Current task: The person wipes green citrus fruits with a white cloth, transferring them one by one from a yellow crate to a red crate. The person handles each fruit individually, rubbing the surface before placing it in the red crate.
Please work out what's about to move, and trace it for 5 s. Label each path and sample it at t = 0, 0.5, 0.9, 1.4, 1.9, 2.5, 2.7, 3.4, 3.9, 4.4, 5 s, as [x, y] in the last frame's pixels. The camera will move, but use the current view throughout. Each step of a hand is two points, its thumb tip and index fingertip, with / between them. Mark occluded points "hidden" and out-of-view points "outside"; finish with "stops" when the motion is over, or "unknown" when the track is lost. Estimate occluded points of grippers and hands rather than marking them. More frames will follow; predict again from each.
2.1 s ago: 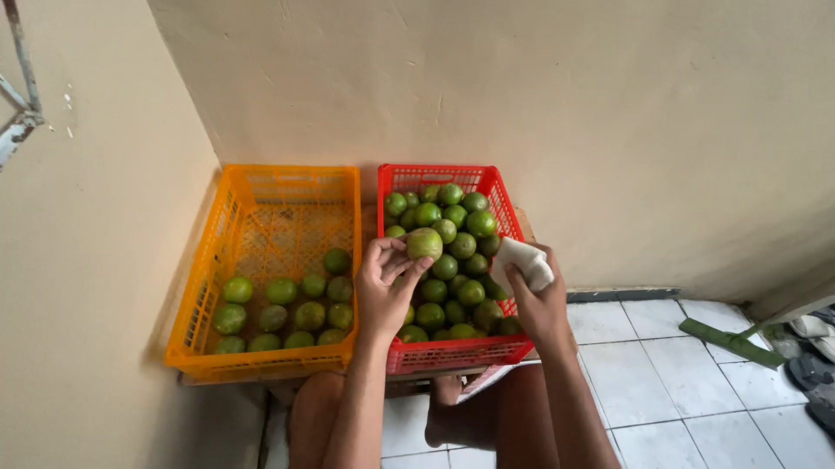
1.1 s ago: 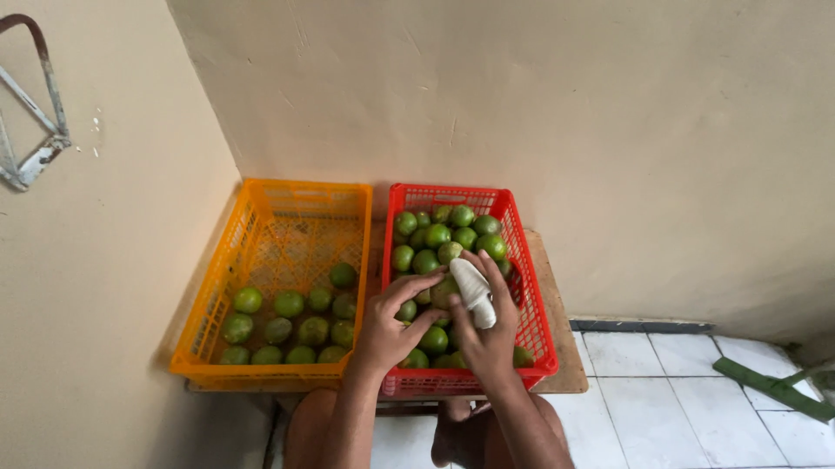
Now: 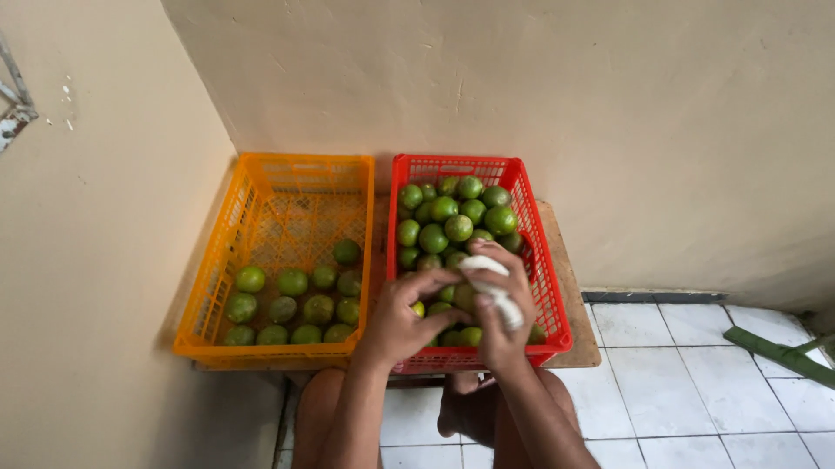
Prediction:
white cloth: [493, 287] [489, 283] [487, 279] [492, 281] [491, 284] [508, 289] [497, 291] [496, 296] [511, 299] [496, 292] [509, 258]
pale green citrus fruit: [466, 296] [467, 284] [462, 284] [465, 282] [465, 285] [480, 296] [468, 292] [470, 293] [482, 284] [471, 270] [483, 274]
left hand: [470, 317]/[466, 280] [469, 302]/[472, 266] [471, 297]/[462, 266] [476, 299]/[463, 265] [473, 296]/[466, 262] [479, 315]/[479, 277] [464, 307]/[473, 269] [469, 308]/[476, 276] [492, 306]/[479, 267] [471, 283]/[469, 253] [498, 297]/[484, 248]
right hand: [482, 295]/[467, 270] [476, 304]/[461, 269] [481, 293]/[457, 271] [478, 295]/[465, 275] [465, 298]/[458, 281] [500, 302]/[480, 285] [470, 305]/[461, 290] [466, 311]/[460, 305] [494, 316]/[479, 300] [471, 306]/[461, 293] [519, 267]/[505, 245]

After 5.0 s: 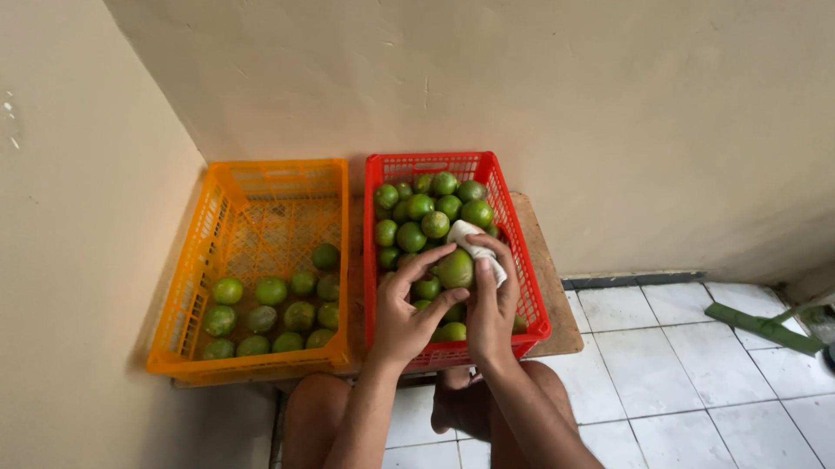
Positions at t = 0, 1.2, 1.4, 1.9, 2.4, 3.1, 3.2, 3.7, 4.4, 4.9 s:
white cloth: [479, 251] [485, 245] [472, 256] [440, 262] [477, 256] [462, 261] [464, 262] [467, 261] [465, 262] [459, 261]
pale green citrus fruit: [454, 268] [461, 265] [450, 262] [392, 236] [417, 250] [421, 254] [425, 253] [426, 255] [421, 254] [418, 249]
left hand: [471, 291]/[453, 243] [470, 287]/[453, 247] [463, 280]/[443, 246] [406, 254]/[373, 218] [423, 270]/[402, 232] [427, 275]/[406, 232] [434, 277]/[412, 231] [440, 282]/[413, 231] [435, 278]/[407, 232] [435, 276]/[405, 228]
right hand: [489, 259]/[475, 239] [489, 260]/[480, 241] [463, 275]/[450, 253] [444, 270]/[427, 248] [483, 274]/[467, 243] [464, 279]/[449, 249] [466, 280]/[450, 251] [463, 283]/[451, 251] [451, 275]/[440, 249] [449, 277]/[441, 248]

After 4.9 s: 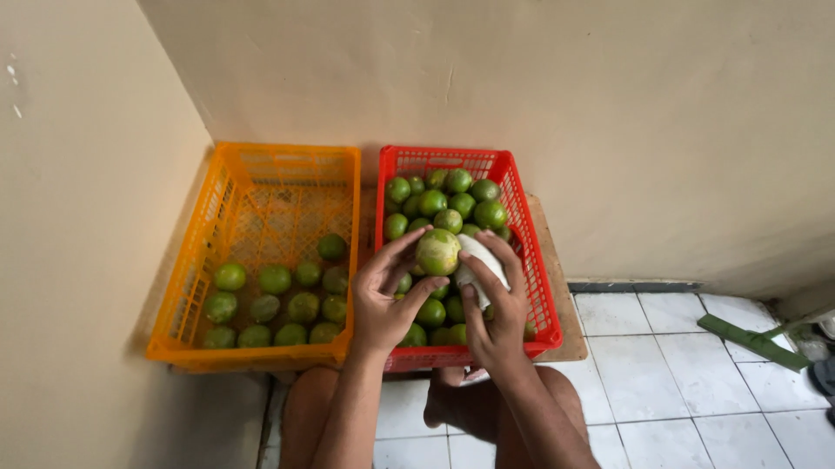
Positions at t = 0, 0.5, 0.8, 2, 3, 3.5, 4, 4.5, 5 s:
white cloth: [480, 267] [461, 268] [458, 268] [471, 282] [468, 290] [469, 278] [471, 279] [471, 274] [433, 246]
pale green citrus fruit: [438, 251] [428, 242] [425, 242] [428, 252] [422, 255] [422, 242] [421, 244] [423, 249] [410, 261]
left hand: [454, 281]/[426, 230] [433, 255]/[420, 220] [430, 251]/[417, 220] [434, 265]/[418, 232] [430, 269]/[415, 235] [430, 252]/[414, 224] [429, 255]/[414, 226] [429, 265]/[416, 231] [412, 275]/[400, 236]
right hand: [469, 283]/[463, 252] [446, 282]/[448, 248] [450, 272]/[447, 248] [465, 281]/[459, 262] [464, 289]/[458, 271] [463, 278]/[458, 261] [465, 279]/[458, 259] [466, 275]/[461, 255] [432, 248]/[429, 224]

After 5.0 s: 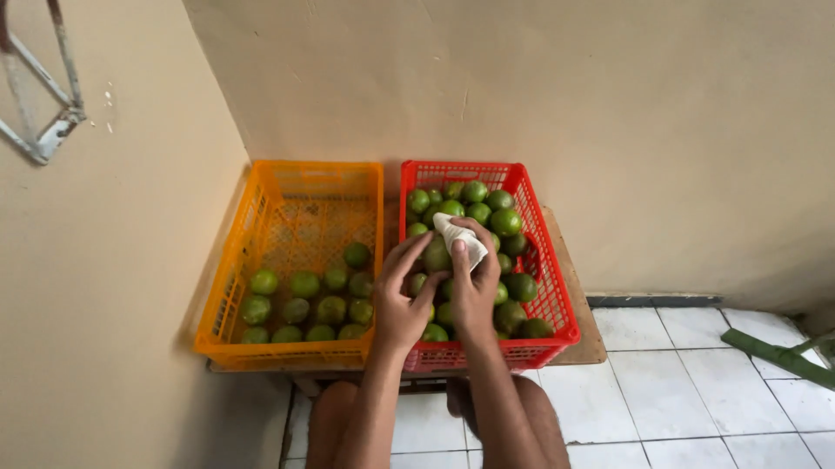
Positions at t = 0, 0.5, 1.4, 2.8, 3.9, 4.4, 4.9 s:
white cloth: [461, 240] [462, 263] [468, 266] [479, 261] [481, 268] [469, 275] [469, 265]
pale green citrus fruit: [438, 254] [431, 256] [441, 270] [443, 265] [454, 273] [447, 278] [447, 270]
left hand: [440, 268]/[430, 230] [433, 276]/[416, 236] [445, 293]/[428, 249] [463, 288]/[431, 249] [457, 294]/[451, 252] [452, 295]/[447, 250] [455, 291]/[441, 248]
right hand: [459, 241]/[456, 220] [448, 268]/[457, 252] [469, 277]/[460, 256] [480, 276]/[470, 246] [474, 281]/[470, 256] [455, 288]/[452, 267] [463, 293]/[456, 259]

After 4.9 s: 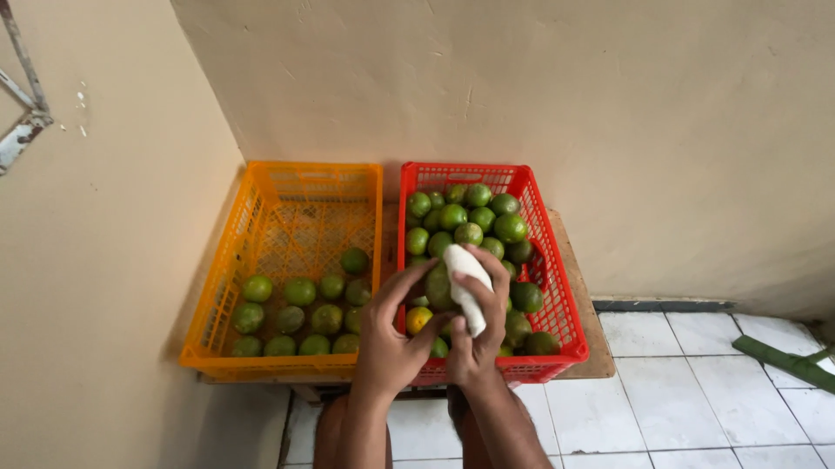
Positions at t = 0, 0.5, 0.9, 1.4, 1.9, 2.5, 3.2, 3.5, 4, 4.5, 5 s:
white cloth: [467, 284] [465, 270] [478, 265] [460, 270] [456, 271] [455, 275] [485, 280] [538, 289] [522, 275] [474, 275] [465, 275]
pale green citrus fruit: [444, 287] [437, 283] [448, 284] [338, 264] [319, 242] [328, 258] stops
left hand: [452, 310]/[437, 263] [447, 304]/[423, 263] [456, 303]/[435, 253] [356, 280]/[317, 247] [323, 256]/[315, 236] [337, 266]/[328, 246] [334, 262]/[325, 246] stops
right hand: [460, 316]/[453, 277] [470, 283]/[470, 253] [489, 279]/[479, 246] [470, 270]/[467, 245] [464, 269]/[459, 247] [468, 271]/[460, 248] [502, 282]/[504, 259] [571, 290]/[576, 284] [528, 261]/[531, 254] [456, 285]/[487, 256] [456, 281]/[474, 254]

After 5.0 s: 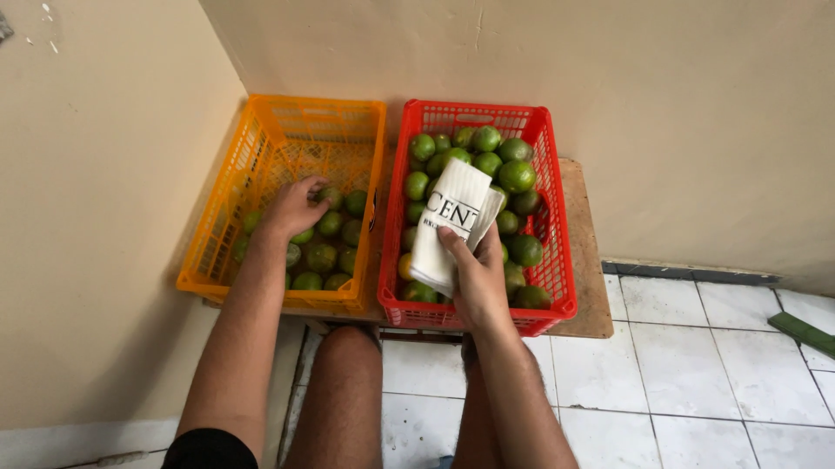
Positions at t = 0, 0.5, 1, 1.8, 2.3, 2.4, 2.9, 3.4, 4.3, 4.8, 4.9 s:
white cloth: [453, 223] [455, 244] [450, 230] [541, 234] [535, 234] [536, 235] [535, 236] [532, 234] stops
left hand: [330, 200]/[325, 184] [331, 200]/[326, 184] [331, 201]/[326, 184] [333, 202]/[327, 185] [333, 202]/[327, 184] [333, 202]/[328, 184] [332, 191]/[328, 175] [445, 208]/[449, 161] [453, 180]/[456, 139] [452, 178]/[445, 143] [453, 179]/[442, 146]
right hand: [440, 228]/[467, 202] [462, 229]/[459, 224] [435, 241]/[467, 205] [531, 236]/[584, 231] [532, 212]/[545, 211] [533, 212]/[545, 210] [534, 213]/[543, 214] [532, 210]/[539, 215] [528, 209]/[532, 210] stops

